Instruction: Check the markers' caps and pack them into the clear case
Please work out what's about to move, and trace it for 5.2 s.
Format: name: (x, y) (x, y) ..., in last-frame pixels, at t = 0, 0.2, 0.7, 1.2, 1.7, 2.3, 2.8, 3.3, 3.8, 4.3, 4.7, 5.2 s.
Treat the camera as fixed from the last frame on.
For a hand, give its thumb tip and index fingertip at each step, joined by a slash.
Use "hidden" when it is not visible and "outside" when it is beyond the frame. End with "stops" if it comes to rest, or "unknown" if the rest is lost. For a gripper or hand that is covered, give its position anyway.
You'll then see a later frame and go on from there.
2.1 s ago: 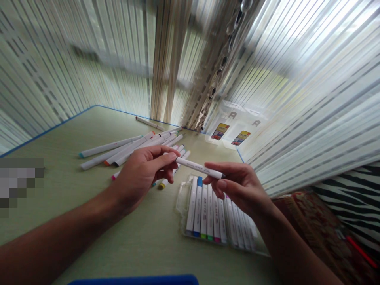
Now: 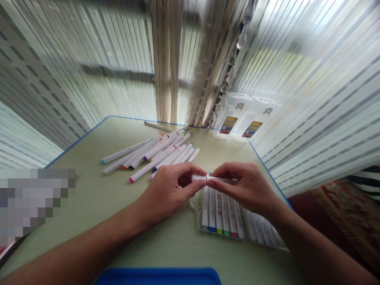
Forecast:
white marker with dark band: (217, 180) (217, 178) (209, 168) (203, 160) (204, 157) (209, 156) (216, 156) (219, 160) (210, 160) (212, 171) (217, 180) (217, 179)
left hand: (209, 181)/(207, 178) (207, 180)/(205, 177) (202, 168)/(199, 165) (193, 156)/(191, 155) (188, 152)/(191, 153) (189, 154)/(196, 152) (199, 162)/(204, 149) (202, 165)/(211, 159) (198, 163)/(200, 159) (203, 173)/(200, 172) (210, 184)/(209, 183) (209, 182)/(207, 182)
right hand: (207, 185)/(210, 183) (208, 185)/(209, 182) (213, 176)/(208, 172) (223, 165)/(214, 159) (232, 159)/(222, 155) (233, 150)/(226, 151) (234, 150)/(228, 151) (234, 150)/(228, 152) (227, 156)/(224, 157) (215, 174)/(221, 172) (208, 187)/(212, 183) (207, 184)/(211, 185)

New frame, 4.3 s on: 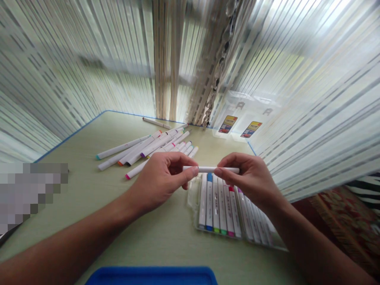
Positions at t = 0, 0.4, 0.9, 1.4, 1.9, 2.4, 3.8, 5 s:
white marker with dark band: (211, 169) (215, 179) (215, 178) (209, 171) (203, 163) (202, 161) (216, 156) (215, 173)
left hand: (201, 171)/(199, 170) (208, 182)/(207, 181) (207, 180)/(205, 181) (198, 166)/(199, 168) (189, 156)/(192, 158) (187, 153)/(190, 155) (195, 159)/(203, 154) (204, 174)/(204, 174)
right hand: (214, 172)/(219, 171) (206, 185)/(210, 181) (205, 182)/(209, 183) (209, 175)/(206, 176) (219, 168)/(211, 163) (229, 167)/(217, 158) (236, 154)/(227, 151) (210, 178)/(214, 176)

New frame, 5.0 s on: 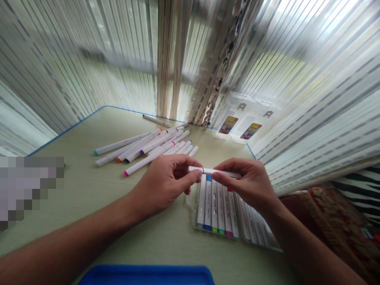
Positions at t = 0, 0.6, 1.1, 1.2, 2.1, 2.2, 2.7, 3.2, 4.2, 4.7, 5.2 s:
white marker with dark band: (215, 173) (217, 177) (215, 176) (214, 175) (209, 162) (209, 161) (208, 158) (215, 156) (215, 159) (213, 161) (211, 168)
left hand: (204, 173)/(204, 173) (209, 179)/(207, 178) (205, 175)/(204, 175) (204, 173)/(204, 174) (197, 157)/(196, 163) (197, 156)/(195, 163) (192, 152)/(192, 158) (194, 156)/(202, 153) (197, 159)/(201, 159) (200, 163)/(198, 164) (199, 172)/(198, 170)
right hand: (210, 177)/(213, 176) (206, 182)/(212, 182) (207, 181)/(210, 181) (207, 181)/(210, 180) (228, 162)/(217, 159) (230, 160)/(218, 158) (237, 158)/(224, 155) (241, 152)/(231, 152) (242, 154)/(231, 153) (240, 155)/(229, 155) (215, 174)/(215, 166)

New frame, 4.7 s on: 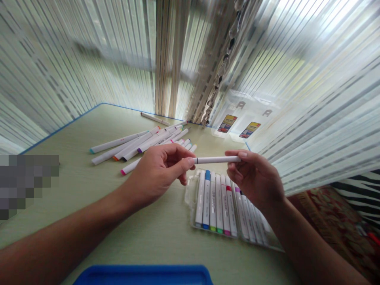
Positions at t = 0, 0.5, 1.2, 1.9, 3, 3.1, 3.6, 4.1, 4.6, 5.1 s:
white marker with dark band: (212, 160) (210, 167) (214, 176) (212, 172) (204, 157) (204, 157) (209, 155) (212, 155) (210, 158) (213, 171)
left hand: (198, 162)/(196, 163) (198, 171)/(196, 169) (206, 178)/(205, 177) (203, 170)/(201, 171) (185, 151)/(189, 152) (185, 150)/(189, 151) (190, 150)/(193, 154) (192, 155)/(197, 152) (195, 158)/(197, 156) (201, 169)/(200, 168)
right hand: (239, 154)/(228, 153) (213, 173)/(214, 165) (205, 180)/(208, 179) (207, 175)/(209, 177) (231, 161)/(216, 156) (232, 160)/(217, 155) (236, 153)/(223, 151) (237, 151)/(226, 151) (229, 156)/(220, 155) (209, 176)/(208, 172)

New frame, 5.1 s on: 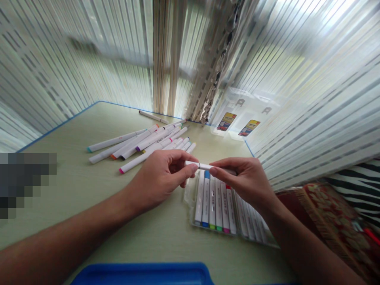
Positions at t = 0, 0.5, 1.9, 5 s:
white marker with dark band: (212, 169) (214, 175) (200, 155) (203, 155)
left hand: (200, 167)/(200, 166) (205, 176)/(203, 175) (188, 156)/(192, 157) (185, 148)/(188, 150)
right hand: (208, 174)/(208, 170) (204, 178)/(207, 180) unknown

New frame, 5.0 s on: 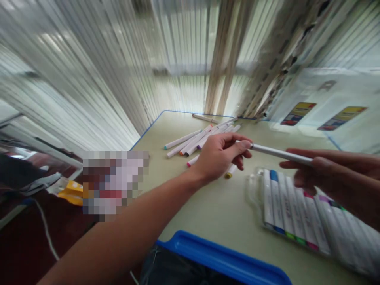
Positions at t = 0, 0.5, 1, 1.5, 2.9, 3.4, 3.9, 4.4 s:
white marker with dark band: (273, 152) (272, 150) (276, 149) (281, 148) (297, 150) (291, 151) (282, 160) (285, 174)
left hand: (251, 145)/(254, 146) (254, 146)/(255, 146) (254, 146)/(256, 150) (257, 146)/(262, 145) (275, 155)/(286, 149) (269, 154)/(273, 150) (269, 163)/(262, 163) (277, 178)/(268, 177)
right hand: (302, 163)/(282, 159) (314, 152)/(289, 147) (324, 146)/(298, 145) (327, 142)/(303, 142) (342, 138)/(320, 140) (336, 143)/(316, 144) (297, 164)/(292, 158) (274, 179)/(284, 180)

